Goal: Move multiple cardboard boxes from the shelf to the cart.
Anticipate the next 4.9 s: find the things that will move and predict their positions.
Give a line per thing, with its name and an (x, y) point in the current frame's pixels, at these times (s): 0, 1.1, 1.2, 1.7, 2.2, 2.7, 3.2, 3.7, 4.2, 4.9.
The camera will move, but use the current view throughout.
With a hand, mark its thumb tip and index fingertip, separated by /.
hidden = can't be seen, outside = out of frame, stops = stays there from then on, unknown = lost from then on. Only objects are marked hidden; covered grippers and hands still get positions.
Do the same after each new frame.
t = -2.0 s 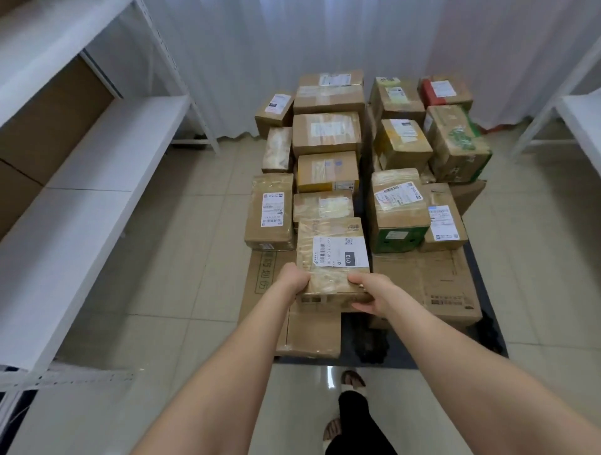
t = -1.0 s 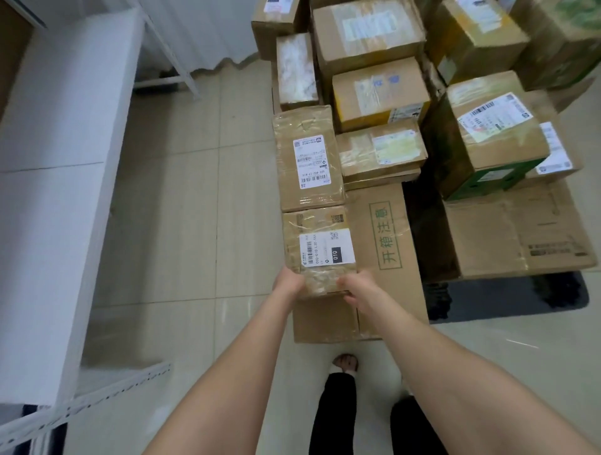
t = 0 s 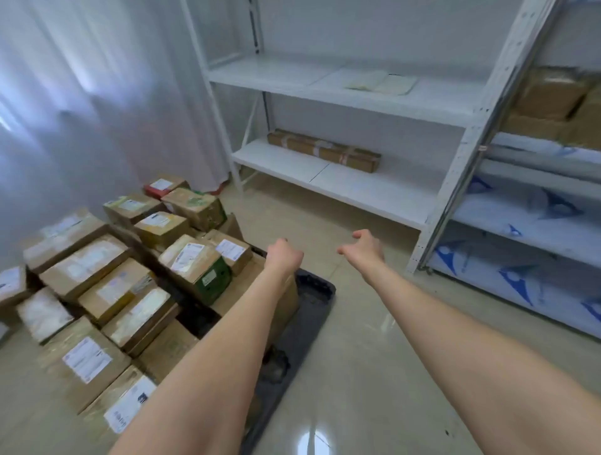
left hand: (295, 253)/(284, 243) outside outside outside outside outside outside outside outside outside
right hand: (336, 248)/(351, 234) outside outside outside outside outside outside outside outside outside

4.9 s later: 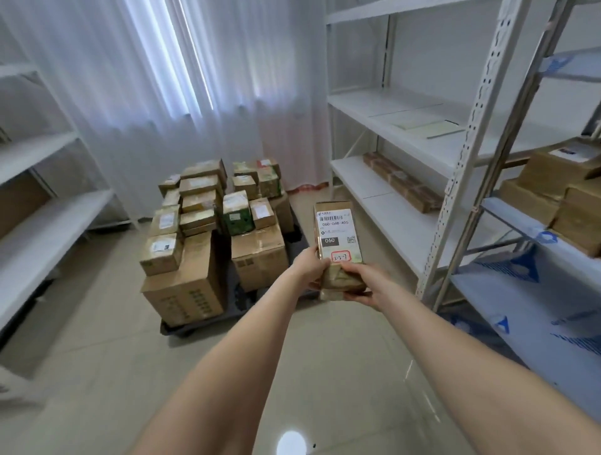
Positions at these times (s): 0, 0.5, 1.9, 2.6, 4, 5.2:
narrow cardboard box with 060 label and red sticker: (338, 248) (259, 220) (183, 208) (179, 223) hidden hidden
left hand: (330, 259)/(330, 250) (255, 232)/(257, 226) (177, 215)/(178, 215) (174, 224)/(173, 224) (302, 180)/(313, 176) outside
right hand: (336, 266)/(341, 265) (262, 237)/(269, 237) (185, 221)/(191, 224) (184, 233)/(195, 235) (319, 183)/(334, 183) outside

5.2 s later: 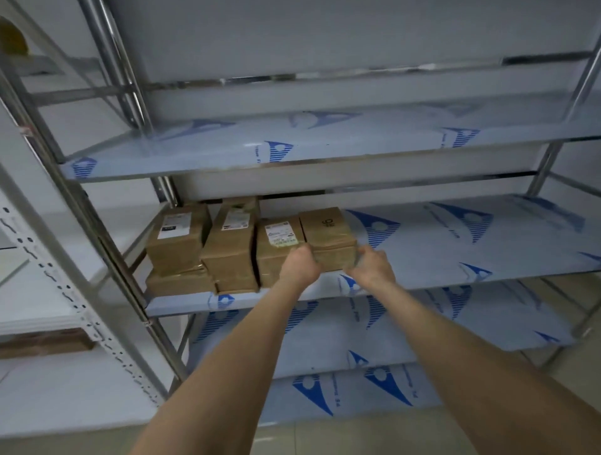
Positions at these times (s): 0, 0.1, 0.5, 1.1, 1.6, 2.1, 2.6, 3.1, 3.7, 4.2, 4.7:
cardboard box marked #6: (329, 237) (329, 237) (327, 237) (333, 236) (359, 249) (390, 263) (374, 292) outside hidden hidden hidden
left hand: (312, 261)/(313, 258) (318, 258)/(317, 250) (316, 244)/(307, 234) (328, 241)/(320, 238) (357, 251)/(347, 259) (391, 277)/(384, 274) (380, 319)/(354, 320) outside unknown
right hand: (345, 266)/(357, 252) (349, 261)/(361, 246) (341, 251)/(342, 228) (366, 237)/(353, 228) (376, 240)/(386, 241) (410, 269)/(406, 266) (396, 304)/(384, 292) outside unknown

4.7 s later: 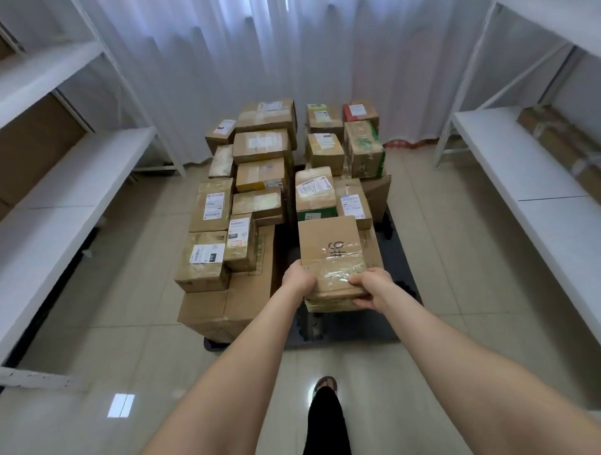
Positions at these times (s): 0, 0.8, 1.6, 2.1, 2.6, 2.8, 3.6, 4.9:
cardboard box marked #6: (332, 262) (314, 248) (316, 255) stops
left hand: (313, 273)/(310, 264) (305, 252)/(303, 250) (351, 182)/(345, 179) (495, 158)/(494, 146) outside unknown
right hand: (347, 281)/(356, 275) (325, 256)/(328, 251) (373, 189)/(383, 186) (550, 181)/(581, 178) outside unknown

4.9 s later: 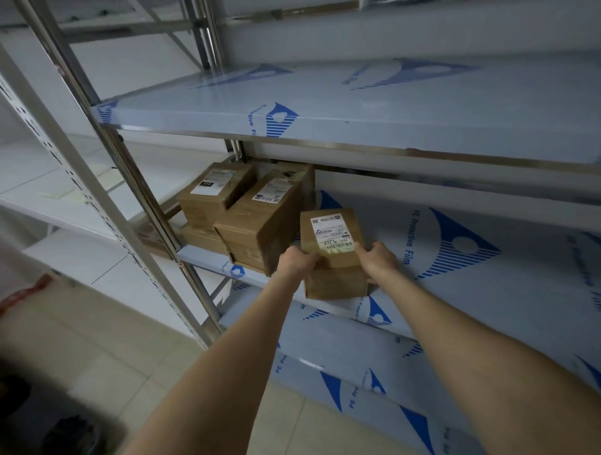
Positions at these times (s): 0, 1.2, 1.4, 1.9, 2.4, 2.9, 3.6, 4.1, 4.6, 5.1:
small cardboard box with white and yellowish label: (333, 252) (283, 290) (237, 313) (22, 437) outside outside outside outside outside outside
left hand: (318, 253)/(311, 257) (250, 282)/(239, 278) (198, 316)/(187, 303) outside outside outside outside outside outside outside
right hand: (355, 241)/(368, 250) (311, 320)/(315, 302) (265, 343)/(269, 319) outside/(75, 430) outside outside outside outside outside outside

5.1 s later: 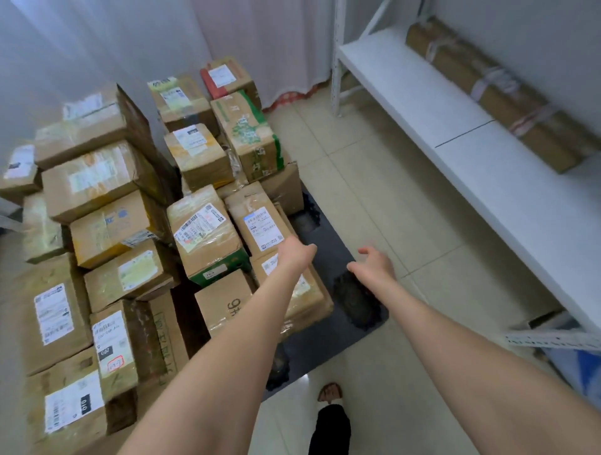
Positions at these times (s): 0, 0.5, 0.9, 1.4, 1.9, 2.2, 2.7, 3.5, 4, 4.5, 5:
left hand: (310, 248)/(297, 240) outside unknown
right hand: (349, 264)/(359, 249) outside unknown

